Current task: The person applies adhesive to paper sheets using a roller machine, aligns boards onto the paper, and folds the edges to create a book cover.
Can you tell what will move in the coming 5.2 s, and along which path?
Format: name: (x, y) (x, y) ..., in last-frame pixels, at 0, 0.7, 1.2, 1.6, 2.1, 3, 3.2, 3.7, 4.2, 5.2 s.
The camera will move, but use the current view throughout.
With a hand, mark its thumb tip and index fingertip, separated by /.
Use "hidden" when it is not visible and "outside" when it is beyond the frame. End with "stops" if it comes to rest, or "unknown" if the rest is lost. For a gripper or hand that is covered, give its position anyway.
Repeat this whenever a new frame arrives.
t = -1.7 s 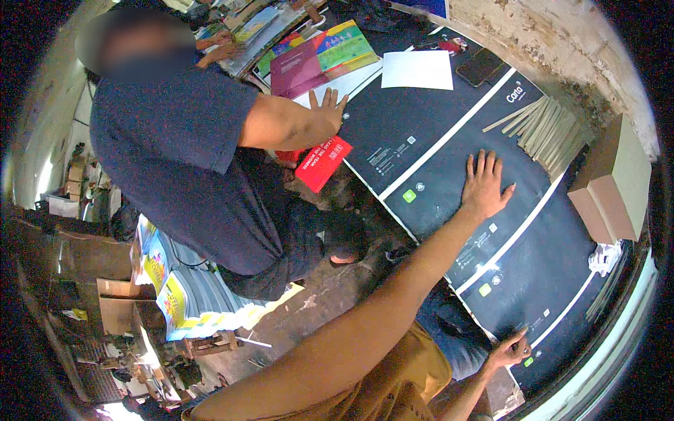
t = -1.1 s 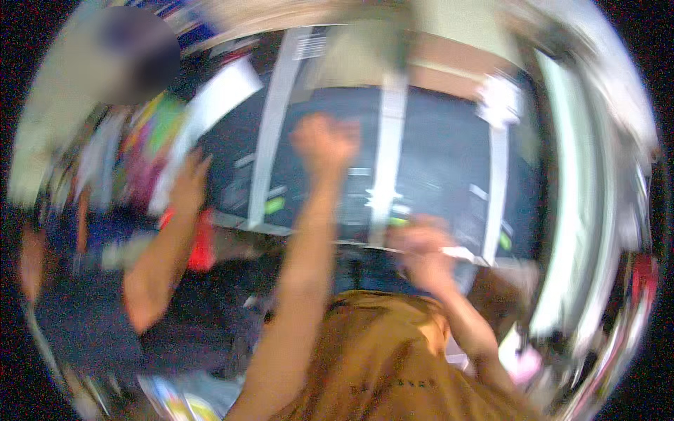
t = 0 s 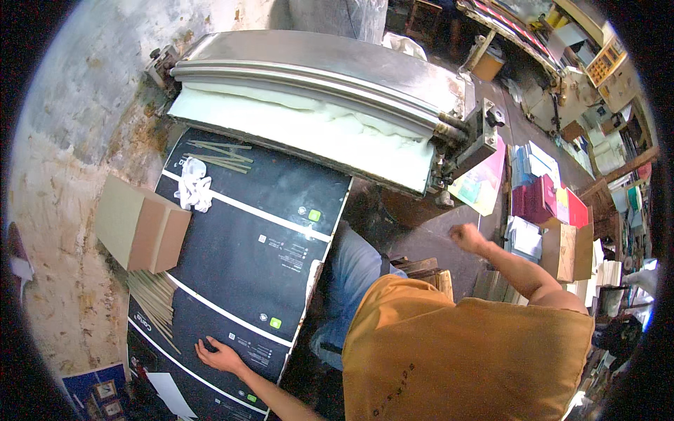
colorful printed cover sheet with white back: (480, 180) (480, 180) (484, 164) (510, 63) (336, 22) (333, 52) (337, 50) (336, 51) (280, 130) (236, 296)
left hand: (206, 338)/(198, 340) (211, 343)/(204, 346) (212, 342)/(205, 344) (214, 344)/(207, 345) (253, 370)/(243, 368) (265, 164)/(266, 161) (290, 116)/(293, 121) (311, 99)/(318, 109) (254, 175)/(266, 180) (273, 363)/(259, 362)
right hand: (453, 234)/(452, 234) (455, 201)/(466, 177) (471, 179)/(469, 178) (518, 48)/(517, 36) (348, 32)/(349, 29) (322, 70)/(305, 46) (325, 72)/(306, 53) (325, 65)/(307, 58) (241, 82)/(204, 88) (306, 248)/(289, 251)

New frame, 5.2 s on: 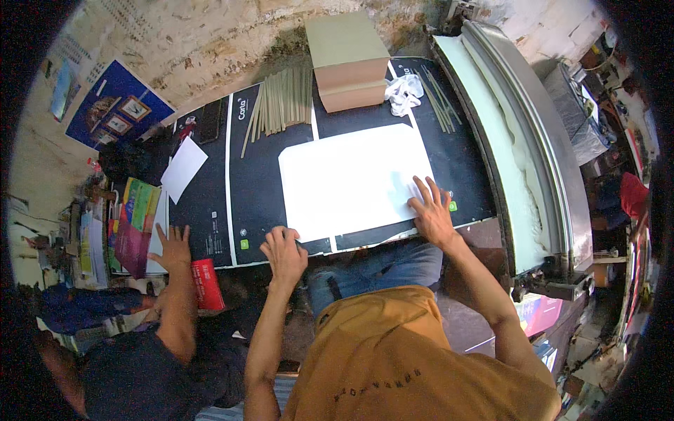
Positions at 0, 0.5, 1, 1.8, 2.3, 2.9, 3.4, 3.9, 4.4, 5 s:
grey rectangular cardboard board: (345, 39) (345, 39) (345, 39) (345, 39) (335, 46) (361, 39) (338, 40) (339, 44) (334, 17) (326, 104)
left hand: (300, 246)/(294, 233) (338, 71)/(321, 45) (335, 75)/(330, 64) (340, 71)/(331, 63) (335, 78)/(327, 68) (370, 66)/(364, 56) (387, 67)/(392, 64) (376, 66)/(377, 66) outside (280, 165)/(270, 143)
right hand: (422, 216)/(412, 204) (447, 264)/(449, 247) (447, 236)/(446, 224) (456, 278)/(458, 269) (453, 275)/(454, 268) (458, 263)/(458, 257) (458, 263)/(458, 257) (454, 267)/(455, 261) (446, 106)/(465, 67) (384, 108)/(390, 101)

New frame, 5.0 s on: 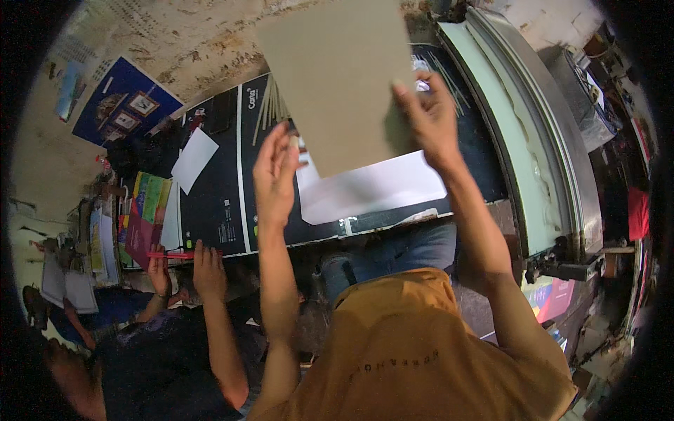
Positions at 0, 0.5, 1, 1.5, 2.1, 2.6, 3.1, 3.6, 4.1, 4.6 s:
grey rectangular cardboard board: (342, 84) (334, 164) (334, 173) stops
left hand: (298, 143)/(286, 124) (306, 192)/(299, 184) (307, 195)/(299, 191) (307, 195)/(300, 191) (305, 196)/(295, 191) stops
right hand: (399, 88)/(404, 82) (364, 171)/(367, 153) (360, 182)/(369, 178) (360, 180)/(368, 173) (361, 182)/(369, 177) (361, 179)/(366, 175) (365, 180)/(367, 176) (367, 180)/(368, 179) (365, 181)/(364, 176) (367, 187)/(367, 179)

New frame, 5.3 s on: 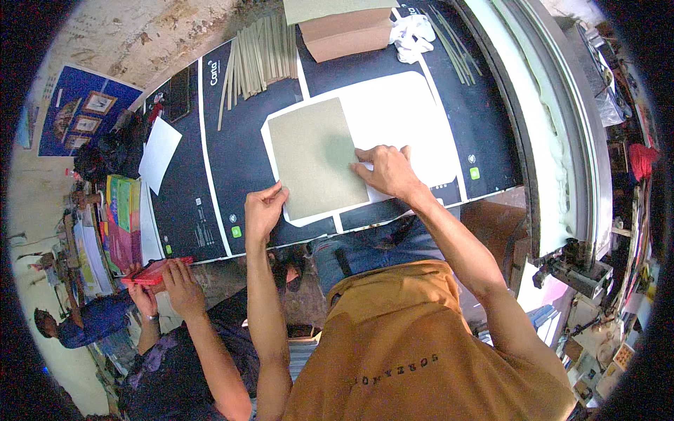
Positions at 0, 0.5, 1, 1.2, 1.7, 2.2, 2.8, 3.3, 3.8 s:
left hand: (286, 192)/(278, 183) (284, 194)/(278, 187) (280, 193)/(275, 189) (280, 195)/(276, 190) (280, 196)/(277, 193) (282, 195)/(277, 190) (281, 195)/(276, 190) (285, 194)/(277, 189) (344, 161)/(333, 135)
right hand: (354, 168)/(358, 160) (353, 166)/(357, 162) (353, 165)/(360, 166) (353, 166)/(360, 166) (356, 166)/(362, 161) (354, 164)/(359, 154) (356, 161)/(360, 157) (356, 161)/(357, 157) (389, 159)/(382, 126)

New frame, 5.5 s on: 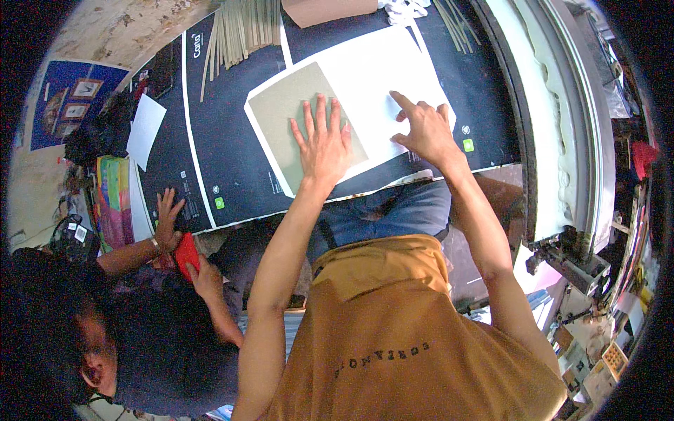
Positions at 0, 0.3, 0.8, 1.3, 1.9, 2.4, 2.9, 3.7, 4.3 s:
left hand: (345, 128)/(333, 100) (346, 130)/(334, 101) (337, 121)/(324, 98) (340, 143)/(321, 123) (298, 217)/(281, 206) (299, 226)/(281, 216) (301, 202)/(281, 190) (336, 129)/(318, 108) (329, 135)/(312, 113)
right hand: (398, 137)/(393, 93) (398, 139)/(393, 93) (411, 122)/(413, 91) (446, 89)/(454, 97) (439, 100)/(451, 90) (451, 95)/(451, 88) (460, 107)/(467, 95) (466, 105)/(470, 87) (423, 51)/(428, 26)

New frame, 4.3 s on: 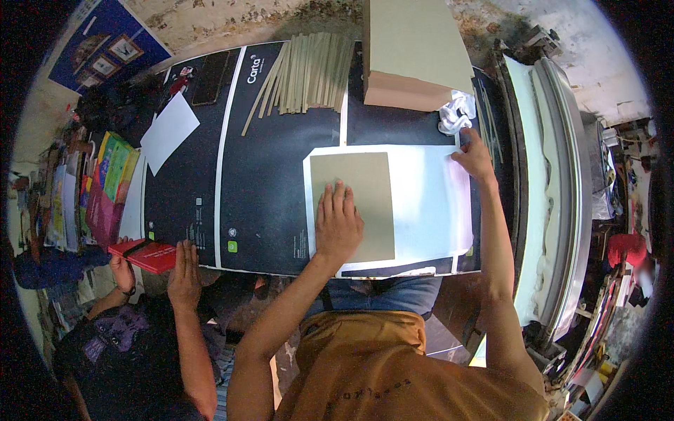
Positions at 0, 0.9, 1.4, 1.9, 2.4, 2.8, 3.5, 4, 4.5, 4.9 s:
thin cardboard spine strip: (261, 89) (247, 121) (368, 311) (425, 207) (396, 201) (394, 207) stops
left hand: (356, 213)/(346, 188) (218, 149)/(215, 143) (320, 278)/(316, 261) (384, 188)/(382, 169) (394, 202)/(391, 172) stops
right hand: (453, 154)/(464, 132) (464, 224)/(477, 209) (395, 327)/(393, 312) (422, 254)/(417, 261) (400, 240)/(396, 250) (396, 250)/(391, 252) (396, 252)/(390, 253) (399, 276)/(402, 270) (394, 278)/(398, 269) (392, 278)/(396, 268)

